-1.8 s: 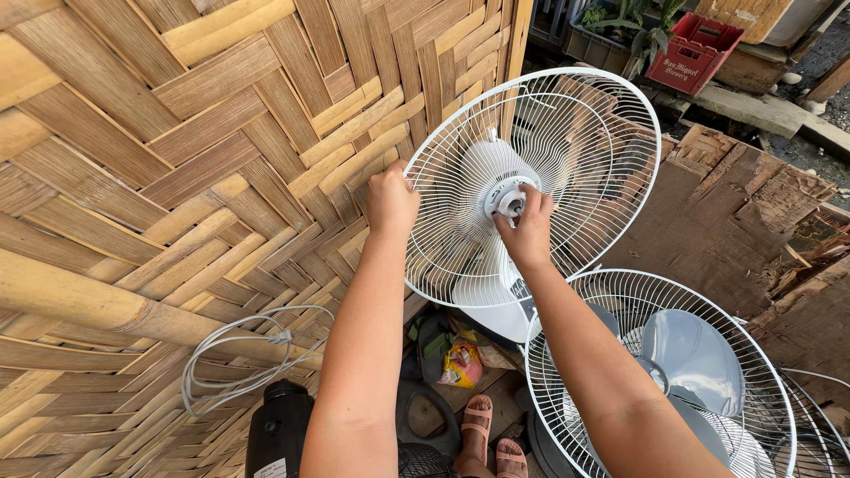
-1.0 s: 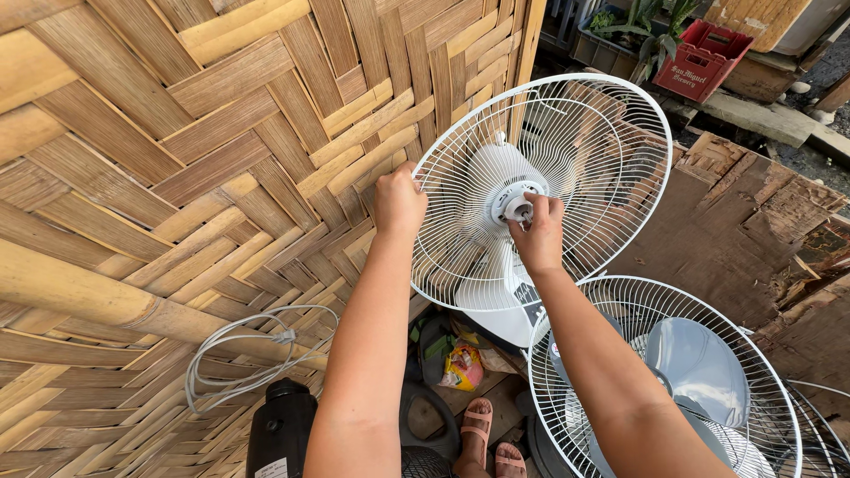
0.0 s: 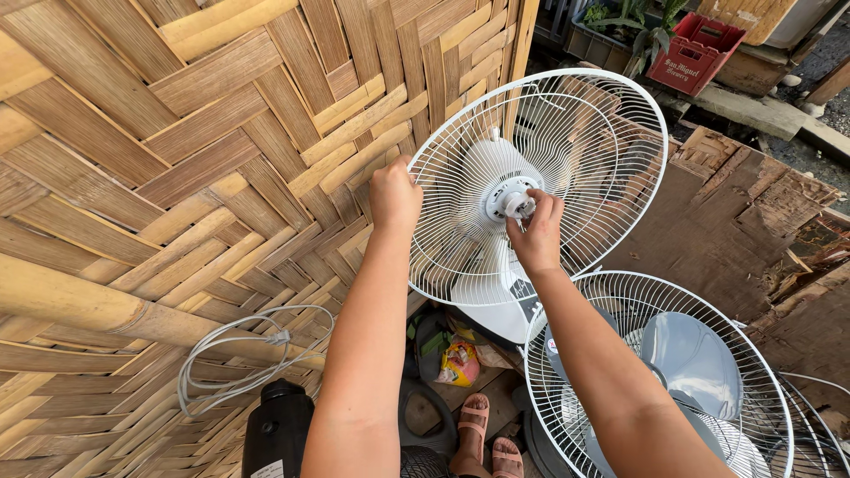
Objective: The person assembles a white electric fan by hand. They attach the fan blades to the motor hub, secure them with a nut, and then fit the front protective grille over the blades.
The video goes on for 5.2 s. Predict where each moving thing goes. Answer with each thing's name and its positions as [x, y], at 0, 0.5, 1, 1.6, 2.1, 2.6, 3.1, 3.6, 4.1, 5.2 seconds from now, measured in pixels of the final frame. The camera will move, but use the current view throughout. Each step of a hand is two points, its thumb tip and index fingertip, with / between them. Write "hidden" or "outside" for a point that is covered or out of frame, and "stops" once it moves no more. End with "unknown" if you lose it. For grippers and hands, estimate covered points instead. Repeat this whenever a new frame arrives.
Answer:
right hand: [509, 220]/[531, 192] [506, 217]/[527, 191] [502, 209]/[530, 192] [507, 200]/[531, 208] [495, 227]/[548, 195] [495, 225]/[536, 184] [492, 225]/[541, 191] [529, 210]/[509, 225] [499, 209]/[534, 208] [501, 197]/[527, 211]

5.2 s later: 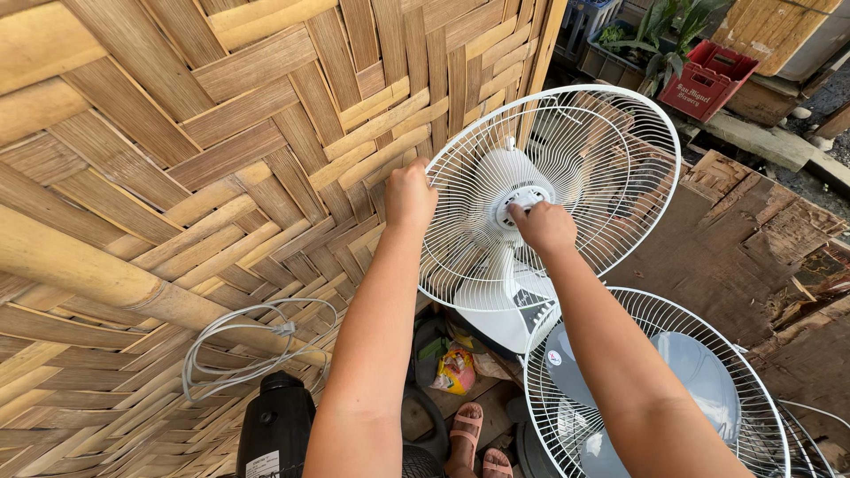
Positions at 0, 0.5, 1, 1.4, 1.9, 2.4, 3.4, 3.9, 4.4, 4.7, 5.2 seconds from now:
white fan with rear grille: [522, 204] [524, 201] [523, 205] [527, 200] [527, 205] [524, 203] [547, 217] [532, 230] [529, 202] [525, 213] [532, 208]
left hand: [424, 183]/[429, 166] [426, 183]/[431, 166] [426, 184]/[431, 169] [424, 183]/[431, 164] [428, 186]/[433, 174] [425, 185]/[432, 173] [610, 409]/[608, 391] [469, 206]/[458, 172] [435, 203]/[411, 179] [415, 234]/[415, 216] [451, 237]/[423, 207]
right hand: [512, 208]/[537, 223] [505, 209]/[542, 219] [528, 197]/[536, 234] [519, 257]/[509, 264] [524, 239]/[541, 203] [512, 218]/[542, 210] [655, 426]/[651, 412] [666, 467]/[664, 450] [621, 307]/[614, 289] [529, 242]/[546, 204] [569, 278]/[584, 243]

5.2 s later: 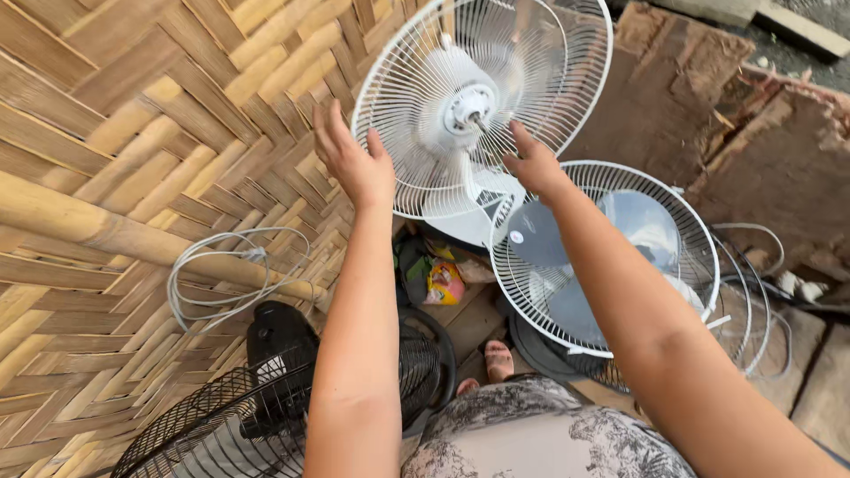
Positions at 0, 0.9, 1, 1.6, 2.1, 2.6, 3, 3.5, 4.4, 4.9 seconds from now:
gray three-blade fan propeller: [596, 256] [596, 256] [596, 256] [613, 256] [611, 223] [586, 224] [578, 226] [567, 229] [551, 219] [595, 216]
left hand: [376, 134]/[338, 104] [542, 299]/[536, 294] [542, 299]/[536, 292] [562, 270]/[547, 268] [558, 228]/[568, 228] [524, 231]/[539, 231] [510, 234]/[527, 234] [506, 247]/[512, 241] [538, 245]/[537, 226] [495, 187]/[501, 185]
right hand: [506, 164]/[515, 128] [659, 308]/[674, 295] [645, 292]/[657, 280] [648, 301]/[644, 298] [642, 264]/[654, 249] [597, 238]/[606, 230] [588, 231]/[596, 239] [562, 233]/[584, 258] [558, 219]/[539, 226] [599, 222]/[594, 220]

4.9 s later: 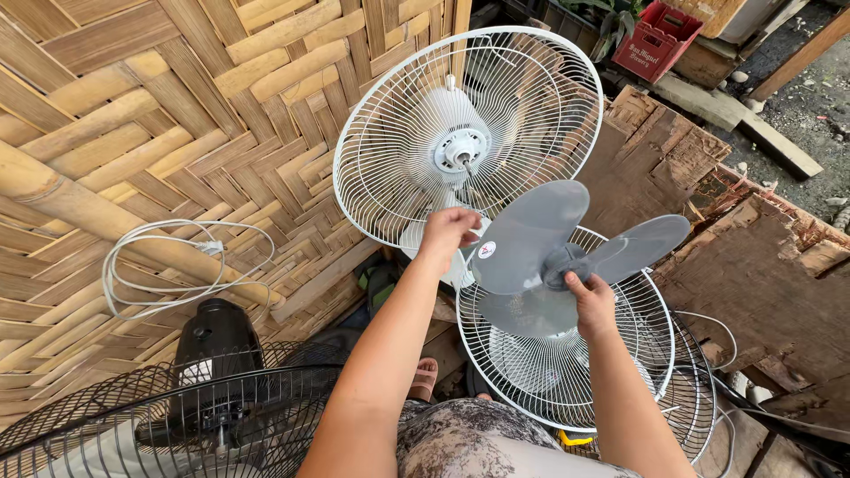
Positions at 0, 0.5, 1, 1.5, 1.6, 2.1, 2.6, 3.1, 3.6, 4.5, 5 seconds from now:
gray three-blade fan propeller: [566, 268] [541, 283] [536, 284] [522, 282] [520, 283] [512, 267] [496, 251] [499, 248] [503, 251] [503, 257] [487, 251]
left hand: [474, 221]/[480, 220] [466, 172]/[478, 174] [463, 170]/[472, 173] [462, 174]/[472, 169] [463, 173]/[471, 166] [463, 172]/[471, 166] [464, 174]/[471, 168] [465, 173]/[474, 168] [466, 172]/[473, 168] [463, 171]/[470, 168] [425, 101]/[426, 96]
right hand: [569, 275]/[566, 272] [542, 289]/[565, 288] [536, 290]/[560, 290] [521, 287]/[547, 285] [519, 287]/[544, 284] [512, 272]/[538, 269] [496, 253]/[521, 253] [499, 253]/[524, 253] [503, 254]/[525, 259] [503, 260]/[527, 262] [488, 262]/[511, 248]

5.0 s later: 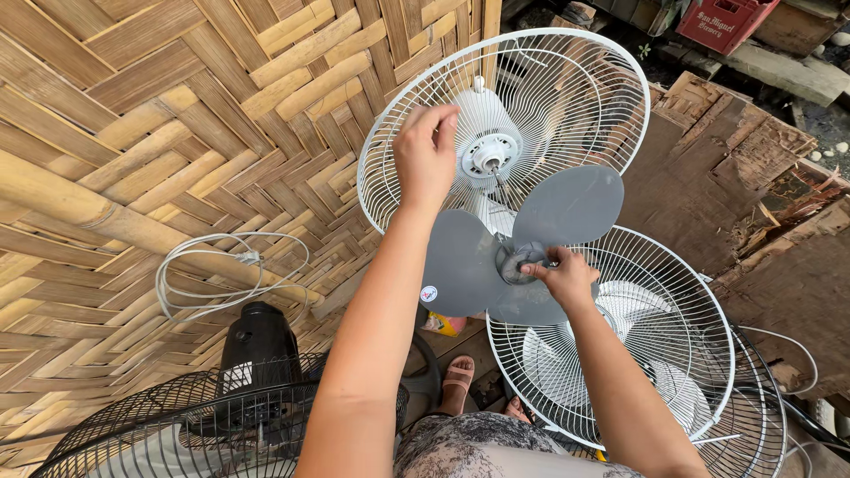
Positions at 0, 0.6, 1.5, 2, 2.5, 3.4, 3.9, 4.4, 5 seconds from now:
gray three-blade fan propeller: [522, 260] [502, 203] [504, 193] [502, 195] [500, 192] [496, 184] [495, 179] [495, 174] [497, 161]
white fan with rear grille: [489, 153] [491, 149] [494, 146] [492, 147] [492, 148] [490, 148] [493, 148] [493, 143] [492, 126]
left hand: [452, 118]/[453, 112] [485, 61]/[475, 31] [495, 51]/[471, 35] [493, 48]/[468, 48] [494, 49]/[468, 51] [493, 53]/[467, 54] [454, 65]/[469, 60] [469, 61]/[474, 48] [358, 150]/[374, 114]
right hand: [522, 272]/[548, 256] [499, 212]/[514, 201] [502, 198]/[521, 194] [500, 201]/[518, 195] [498, 199]/[518, 193] [492, 213]/[535, 179] [469, 204]/[521, 162] [469, 198]/[523, 156] [471, 188]/[524, 144]

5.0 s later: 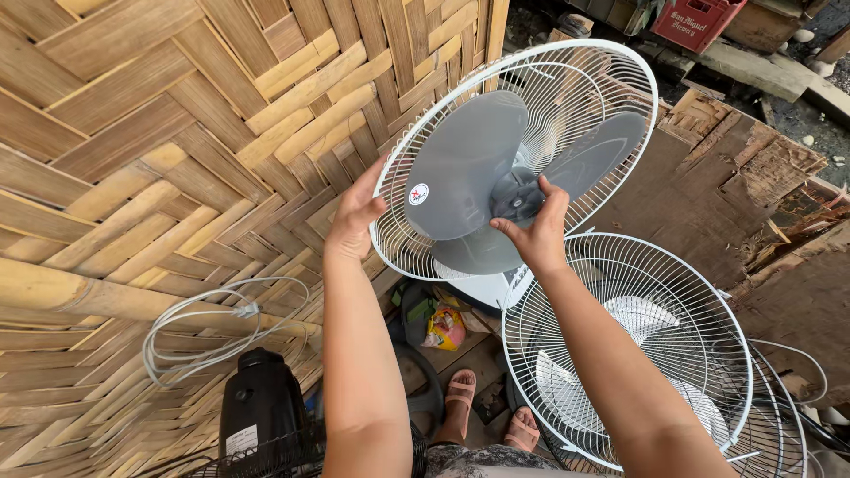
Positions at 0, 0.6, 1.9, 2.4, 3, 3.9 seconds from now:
round gray blade cap nut: [624, 346] [624, 346] [624, 346] [624, 346] [640, 323] [621, 308]
left hand: [381, 202]/[389, 158] [386, 162]/[386, 156] [396, 177]/[384, 172] [478, 280]/[452, 278] [597, 328]/[598, 317] [566, 297]/[587, 303]
right hand: [491, 226]/[545, 180] [486, 220]/[537, 172] [515, 249]/[556, 183] [598, 311]/[612, 273] [631, 358]/[642, 329] [611, 330]/[617, 300]

